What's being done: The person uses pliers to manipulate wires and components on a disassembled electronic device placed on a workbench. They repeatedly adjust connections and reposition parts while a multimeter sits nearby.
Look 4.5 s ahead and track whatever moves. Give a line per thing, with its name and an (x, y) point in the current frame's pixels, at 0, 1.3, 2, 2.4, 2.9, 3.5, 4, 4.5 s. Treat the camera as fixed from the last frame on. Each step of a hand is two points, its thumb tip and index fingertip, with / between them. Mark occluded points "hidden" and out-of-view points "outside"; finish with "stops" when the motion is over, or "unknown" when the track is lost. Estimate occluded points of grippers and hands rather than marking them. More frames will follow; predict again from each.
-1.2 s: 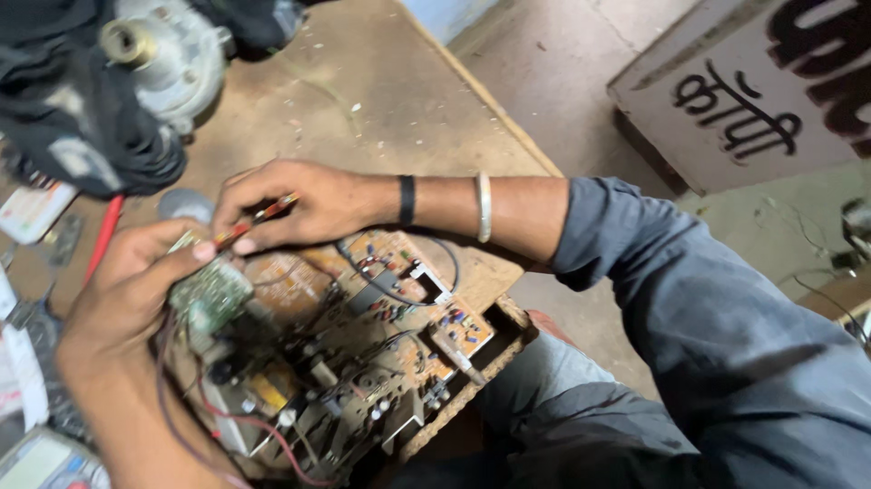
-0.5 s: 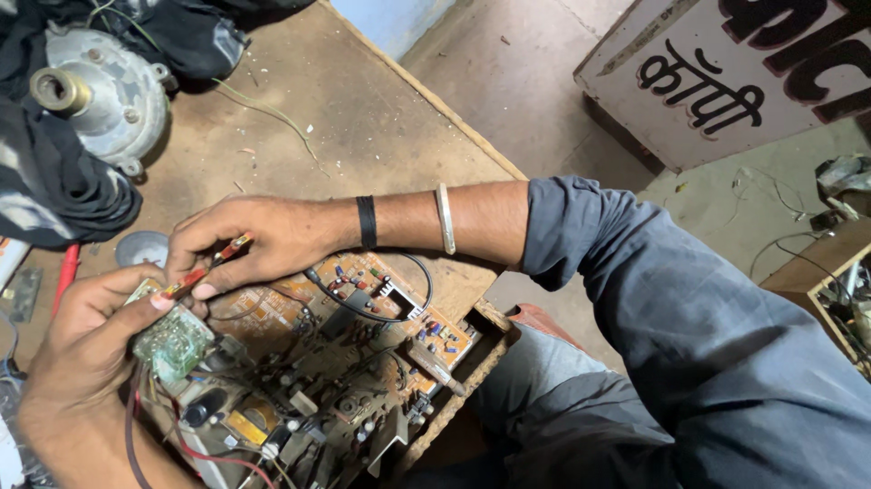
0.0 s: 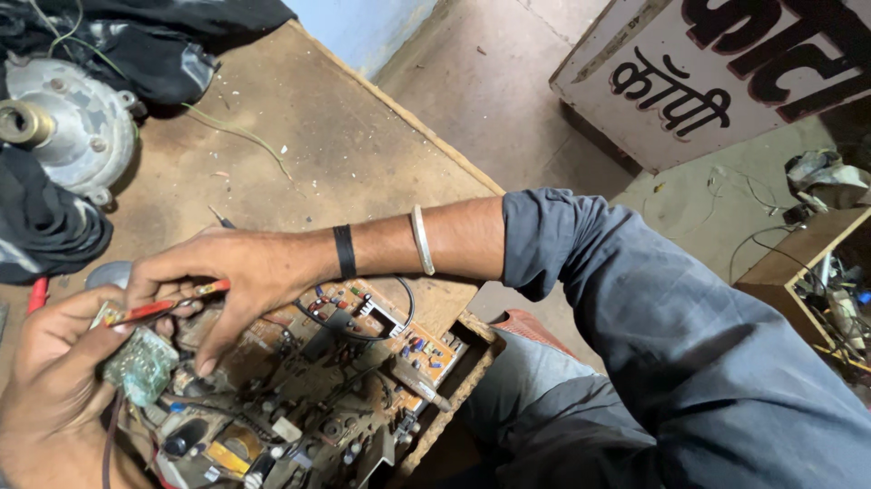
red and yellow pliers: (171, 302) (180, 286) (176, 301) (176, 297) (172, 312) (167, 308) (173, 307) (166, 300)
small green circuit board: (139, 361) (165, 346) (175, 353) (179, 351) (199, 342) (175, 355) (173, 366) (166, 359)
black cable with thick sleeve: (316, 315) (283, 322) (272, 322) (276, 322) (280, 326) (275, 328) (284, 326) (280, 323)
left hand: (124, 326)/(145, 321) (131, 303)/(163, 295) (159, 299)/(177, 299) (163, 300)/(184, 299) (176, 295)/(192, 291) (157, 300)/(178, 306) (161, 317)/(187, 313) (153, 320)/(178, 319)
right hand: (207, 372)/(142, 323) (167, 334)/(163, 316) (159, 342)/(167, 325) (169, 340)/(168, 327) (159, 360)/(168, 340) (157, 351)/(159, 335) stops

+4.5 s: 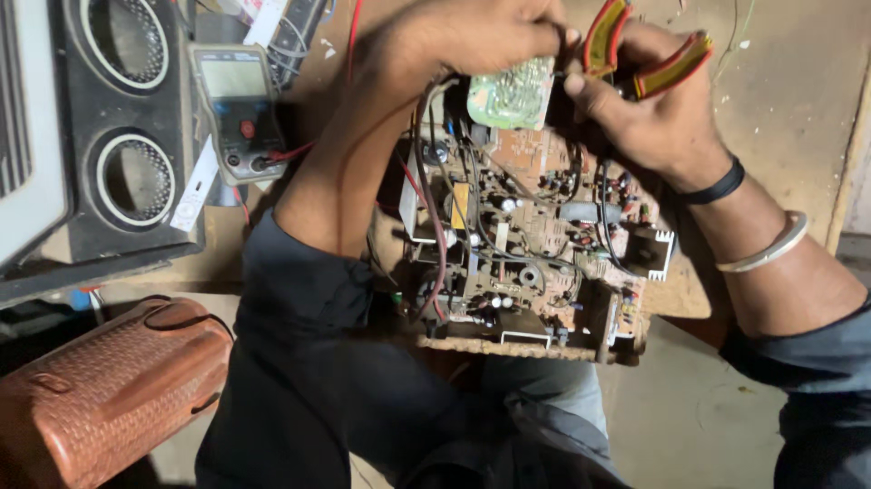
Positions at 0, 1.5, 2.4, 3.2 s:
red and yellow pliers: (629, 65) (738, 6) outside outside
small green circuit board: (510, 92) hidden outside outside
black cable with thick sleeve: (602, 177) (630, 140) (651, 146) (649, 158)
right hand: (564, 89)/(577, 78) outside outside outside

